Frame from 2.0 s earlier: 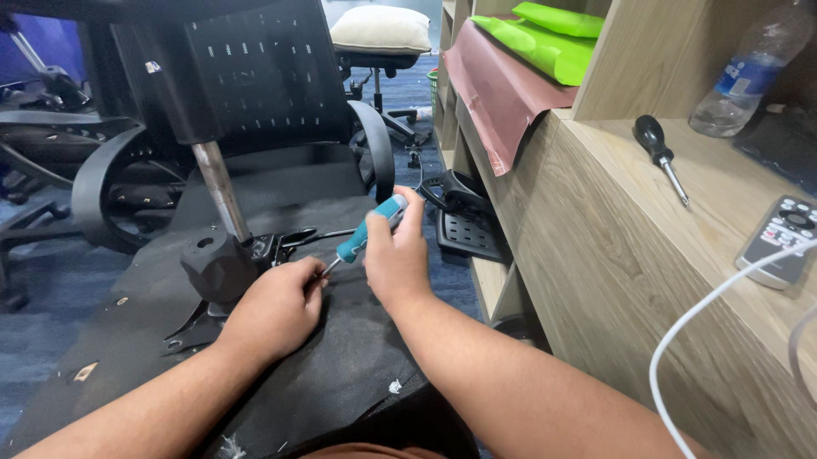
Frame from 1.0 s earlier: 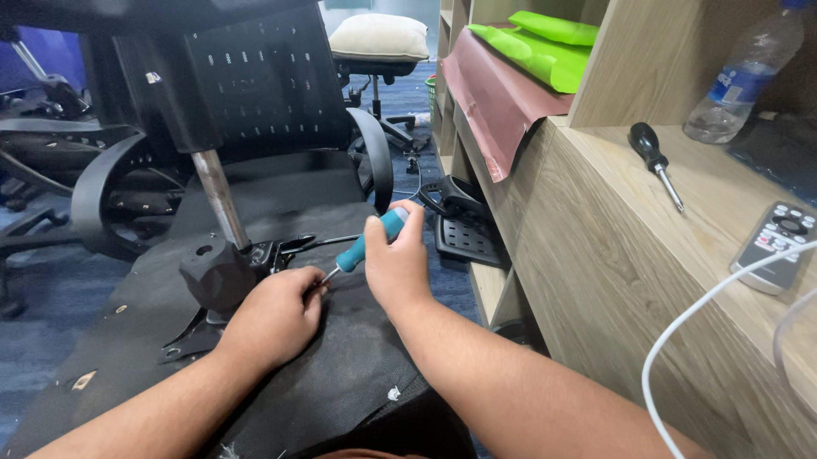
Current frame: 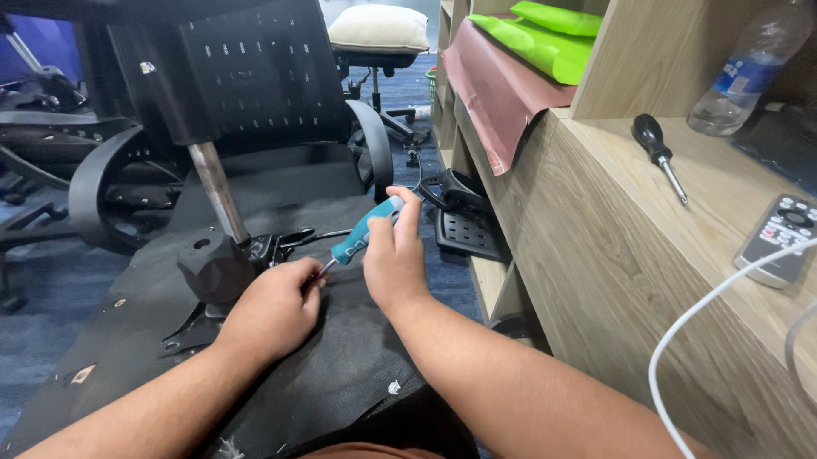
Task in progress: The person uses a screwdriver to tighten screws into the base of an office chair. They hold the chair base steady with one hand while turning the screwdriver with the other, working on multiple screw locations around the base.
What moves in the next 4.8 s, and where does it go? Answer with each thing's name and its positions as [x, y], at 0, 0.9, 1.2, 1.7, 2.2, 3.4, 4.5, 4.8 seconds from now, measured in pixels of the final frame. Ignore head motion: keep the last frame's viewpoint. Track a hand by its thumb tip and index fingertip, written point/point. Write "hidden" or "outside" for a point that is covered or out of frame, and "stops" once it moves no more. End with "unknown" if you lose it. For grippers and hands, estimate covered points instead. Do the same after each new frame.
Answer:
teal-handled screwdriver: [361, 233] [362, 238] [362, 239] [363, 243] [361, 243] [364, 247] [363, 254] [362, 257]
right hand: [379, 216]/[388, 191] [379, 209]/[389, 200] [383, 221]/[388, 193] [381, 211]/[391, 211] [369, 202]/[391, 199] [392, 217]/[398, 185] [382, 216]/[396, 204] [389, 218]/[386, 202]

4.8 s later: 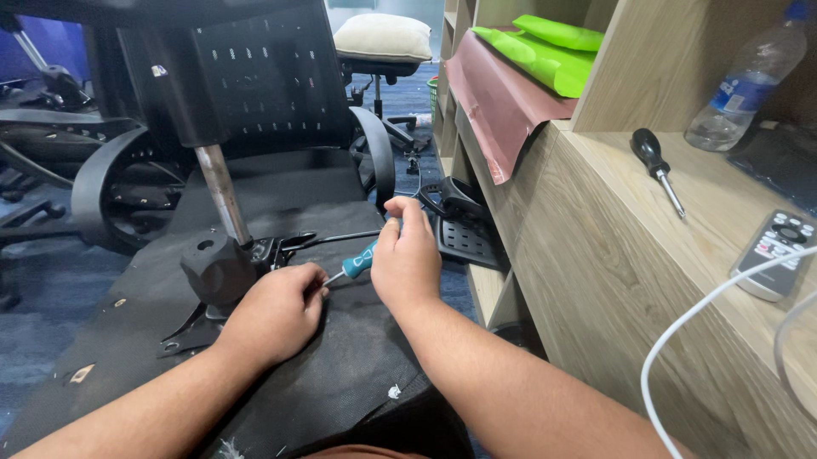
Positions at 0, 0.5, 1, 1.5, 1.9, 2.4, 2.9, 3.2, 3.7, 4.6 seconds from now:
teal-handled screwdriver: [365, 259] [364, 260] [377, 255] [372, 255] [371, 253] [369, 249] [365, 249] [357, 247] [363, 248] [383, 255]
left hand: [324, 292]/[323, 285] [321, 292]/[324, 284] [321, 293]/[326, 286] [322, 292]/[322, 287] [318, 292]/[321, 288] [316, 292]/[323, 284] [314, 291]/[323, 285] [317, 287]/[323, 285] [323, 290]/[322, 286] [342, 302]/[343, 294]
right hand: [393, 221]/[390, 206] [390, 225]/[385, 200] [319, 267]/[321, 224] [344, 249]/[357, 216] [358, 245]/[401, 201] [321, 272]/[310, 234] [343, 252]/[346, 219] [351, 228]/[386, 187] [379, 230]/[392, 220] [403, 245]/[404, 219]

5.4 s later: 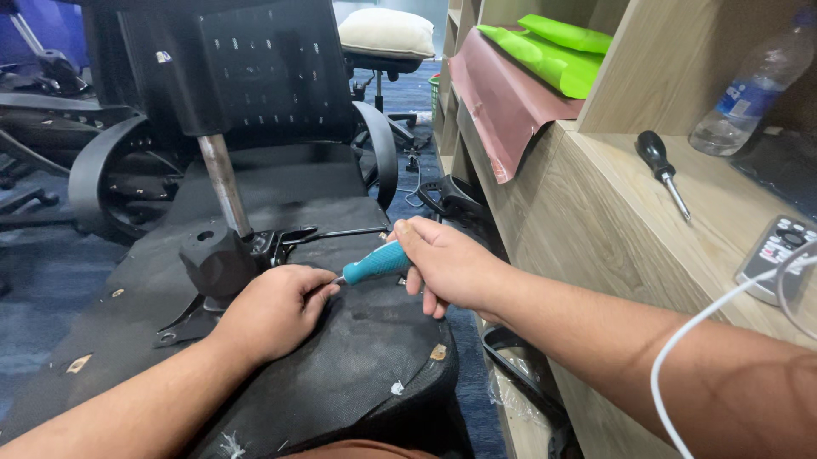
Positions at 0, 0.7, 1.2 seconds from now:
right hand: [400, 229]/[386, 248] [391, 250]/[385, 220] [389, 264]/[378, 226]

